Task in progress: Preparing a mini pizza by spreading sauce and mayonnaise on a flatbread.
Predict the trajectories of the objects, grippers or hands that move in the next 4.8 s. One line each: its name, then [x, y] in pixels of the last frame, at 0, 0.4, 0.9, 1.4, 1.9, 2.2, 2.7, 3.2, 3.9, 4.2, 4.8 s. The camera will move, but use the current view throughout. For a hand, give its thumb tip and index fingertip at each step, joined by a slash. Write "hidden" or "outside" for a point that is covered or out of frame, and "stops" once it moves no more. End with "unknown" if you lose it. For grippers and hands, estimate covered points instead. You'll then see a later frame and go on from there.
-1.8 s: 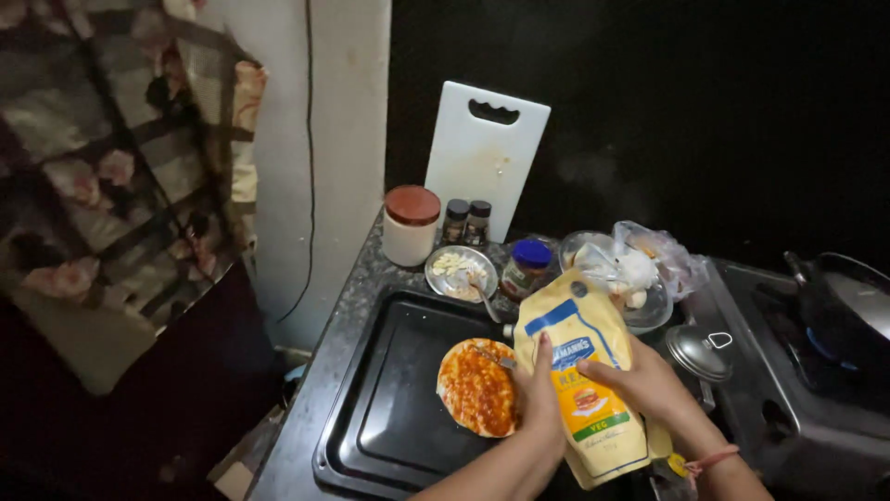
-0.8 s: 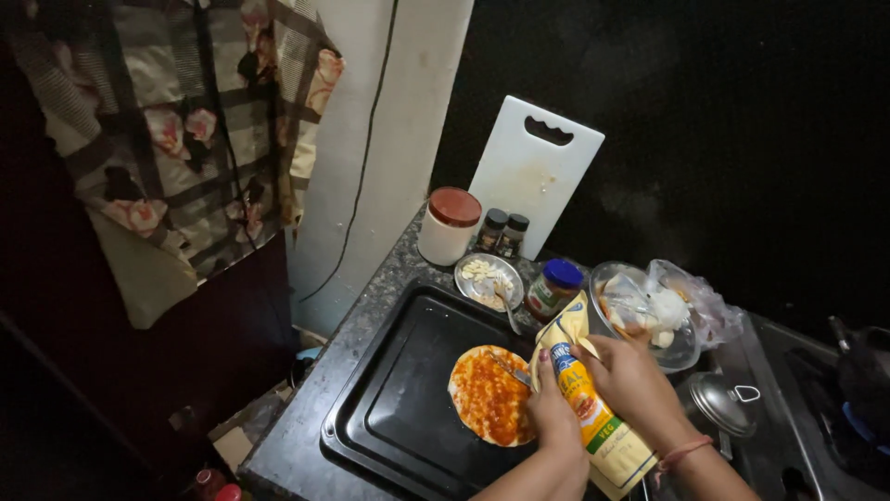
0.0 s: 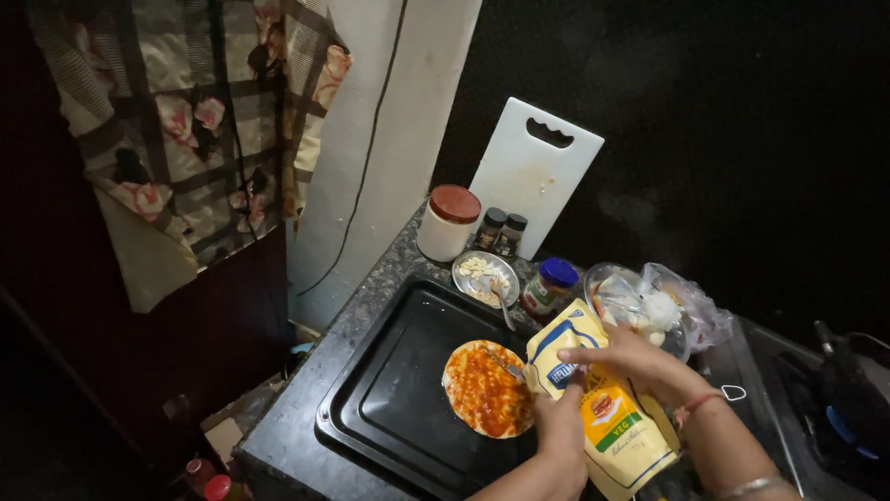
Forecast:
yellow mayonnaise pouch: [598, 397] [591, 394] [571, 392] [556, 366] [577, 385] [574, 404] [542, 401] [549, 376] [570, 377] [585, 378] [601, 257]
left hand: [577, 375]/[580, 373] [579, 375]/[575, 368] [552, 363]/[560, 370] [537, 334]/[546, 343] [553, 355]/[557, 361] [552, 378]/[555, 384] [513, 371]/[513, 367] [522, 344]/[526, 356] [517, 351]/[542, 344] [538, 341]/[558, 341] [612, 209]/[606, 226]
right hand: [559, 350]/[567, 343] [561, 359]/[567, 336] [545, 350]/[549, 323] [531, 325]/[536, 297] [556, 346]/[565, 309] [556, 367]/[564, 328] [520, 358]/[517, 322] [531, 333]/[535, 297] [561, 339]/[568, 323] [598, 339]/[597, 333] [676, 218]/[682, 204]

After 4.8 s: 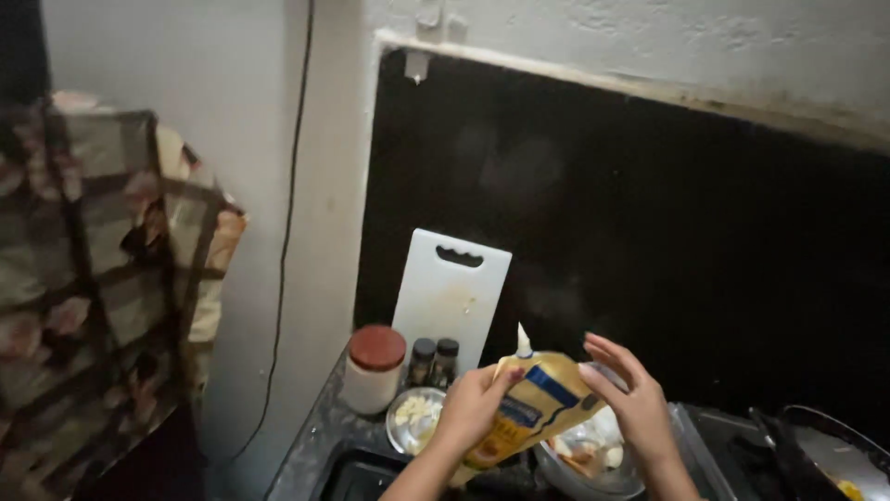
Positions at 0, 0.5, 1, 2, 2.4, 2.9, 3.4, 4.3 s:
yellow mayonnaise pouch: [523, 413] [522, 415] [483, 344] [501, 350] [499, 353] [507, 357] [505, 359] [514, 367]
left hand: [520, 363]/[521, 373] [523, 371]/[518, 381] [466, 301]/[471, 315] [483, 321]/[484, 320] [482, 320]/[489, 323] [493, 325]/[494, 328] [489, 328]/[492, 329] [500, 340]/[504, 339]
right hand: [581, 360]/[584, 337] [565, 358]/[531, 343] [540, 387]/[519, 403] outside outside outside outside outside

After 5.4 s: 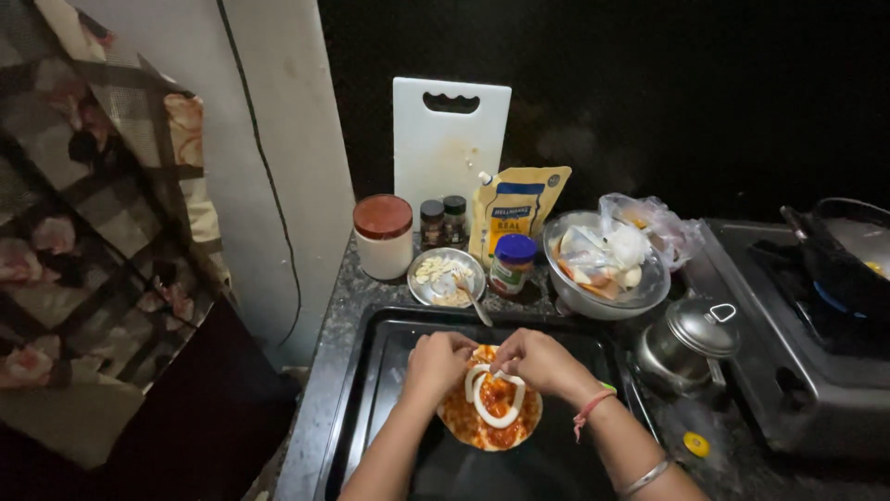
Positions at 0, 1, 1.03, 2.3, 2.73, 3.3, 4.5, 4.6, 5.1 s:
green-handled knife: [605, 387] [547, 391] [548, 392] [553, 398] [533, 434] [531, 446] [567, 423] [569, 419] [559, 404]
left hand: [470, 348]/[471, 344] [476, 441]/[447, 359] [477, 450]/[447, 359] [467, 490]/[430, 363] stops
right hand: [504, 372]/[497, 368] [565, 401]/[552, 371] [565, 400]/[554, 374] [571, 404]/[558, 379] [569, 448]/[541, 414] [575, 466]/[531, 424] [580, 424]/[566, 404] [588, 422]/[570, 402] [582, 404]/[563, 386]

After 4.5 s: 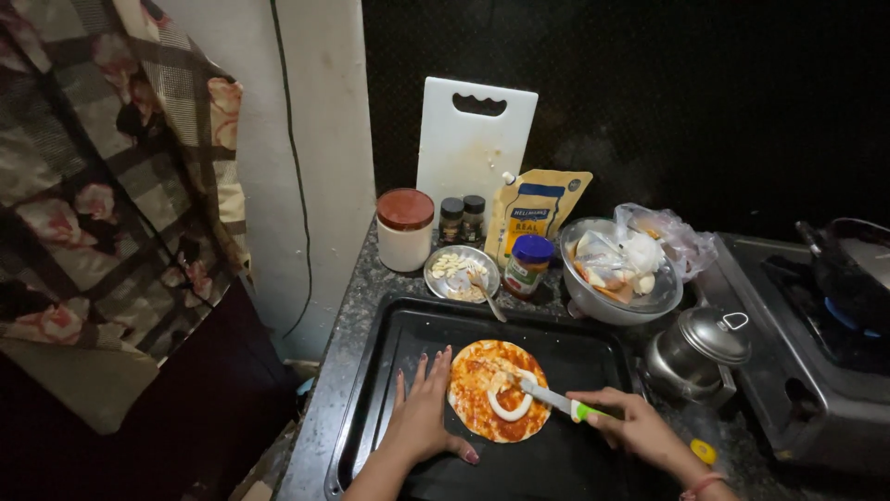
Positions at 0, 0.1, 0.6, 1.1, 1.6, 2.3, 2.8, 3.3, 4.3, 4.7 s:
green-handled knife: [572, 408] [574, 404] [565, 390] [566, 380] [543, 406] [535, 418] [516, 418] [532, 401] [558, 429] [567, 418]
right hand: [583, 416]/[570, 398] [590, 415]/[574, 396] [585, 398]/[567, 381] [581, 393]/[569, 369] [566, 448]/[542, 398] [570, 465]/[547, 426] [539, 461]/[517, 416] [550, 442]/[532, 401] [601, 457]/[557, 428] [613, 439]/[567, 418]

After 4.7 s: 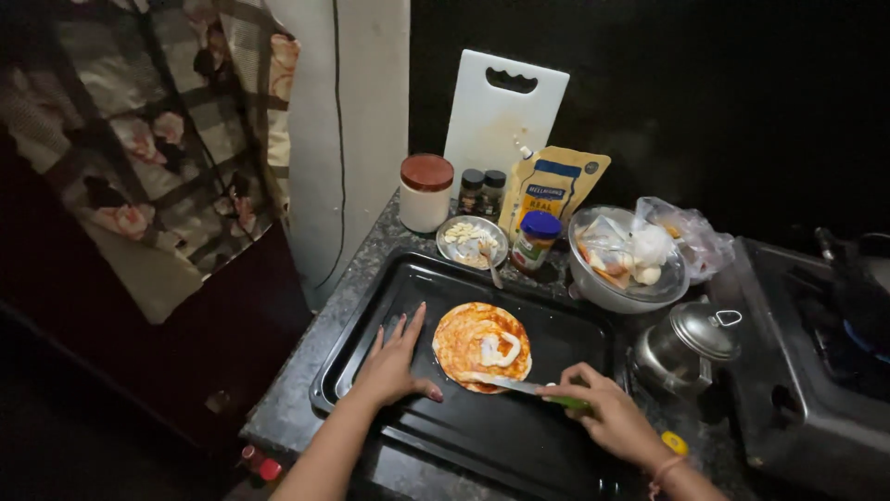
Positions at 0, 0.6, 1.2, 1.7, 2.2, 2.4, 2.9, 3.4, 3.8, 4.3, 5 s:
green-handled knife: [537, 390] [545, 393] [528, 363] [538, 352] [529, 381] [538, 385] [489, 387] [489, 376] [531, 385] [514, 384] [544, 367]
left hand: [439, 404]/[418, 303] [441, 401]/[411, 309] [442, 402]/[408, 309] [440, 404]/[411, 312] [422, 409]/[413, 303] [416, 404]/[414, 300] [428, 375]/[426, 293] [430, 338]/[428, 295] [428, 335]/[428, 294] [429, 336]/[425, 293] [424, 320]/[418, 289]
right hand: [578, 417]/[536, 388] [578, 423]/[542, 390] [551, 375]/[534, 349] [551, 360]/[546, 340] [544, 397]/[537, 374] [551, 405]/[551, 376] [490, 432]/[494, 382] [485, 414]/[490, 365] [541, 437]/[534, 384] [525, 420]/[519, 372] [559, 394]/[550, 363]

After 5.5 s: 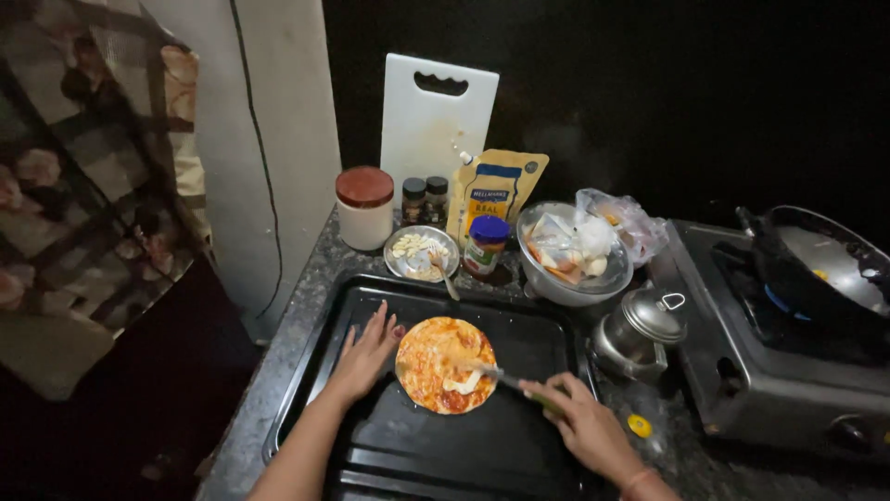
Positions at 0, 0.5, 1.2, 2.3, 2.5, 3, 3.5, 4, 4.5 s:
green-handled knife: [517, 385] [510, 404] [514, 389] [514, 396] [520, 383] [513, 374] [504, 365] [508, 361] [505, 398]
right hand: [548, 417]/[518, 381] [536, 426]/[507, 392] [537, 396]/[517, 379] [534, 400]/[515, 386] [542, 389]/[524, 373] [534, 380]/[517, 364] [525, 375]/[511, 357] [525, 372]/[515, 355] [519, 415]/[514, 398]

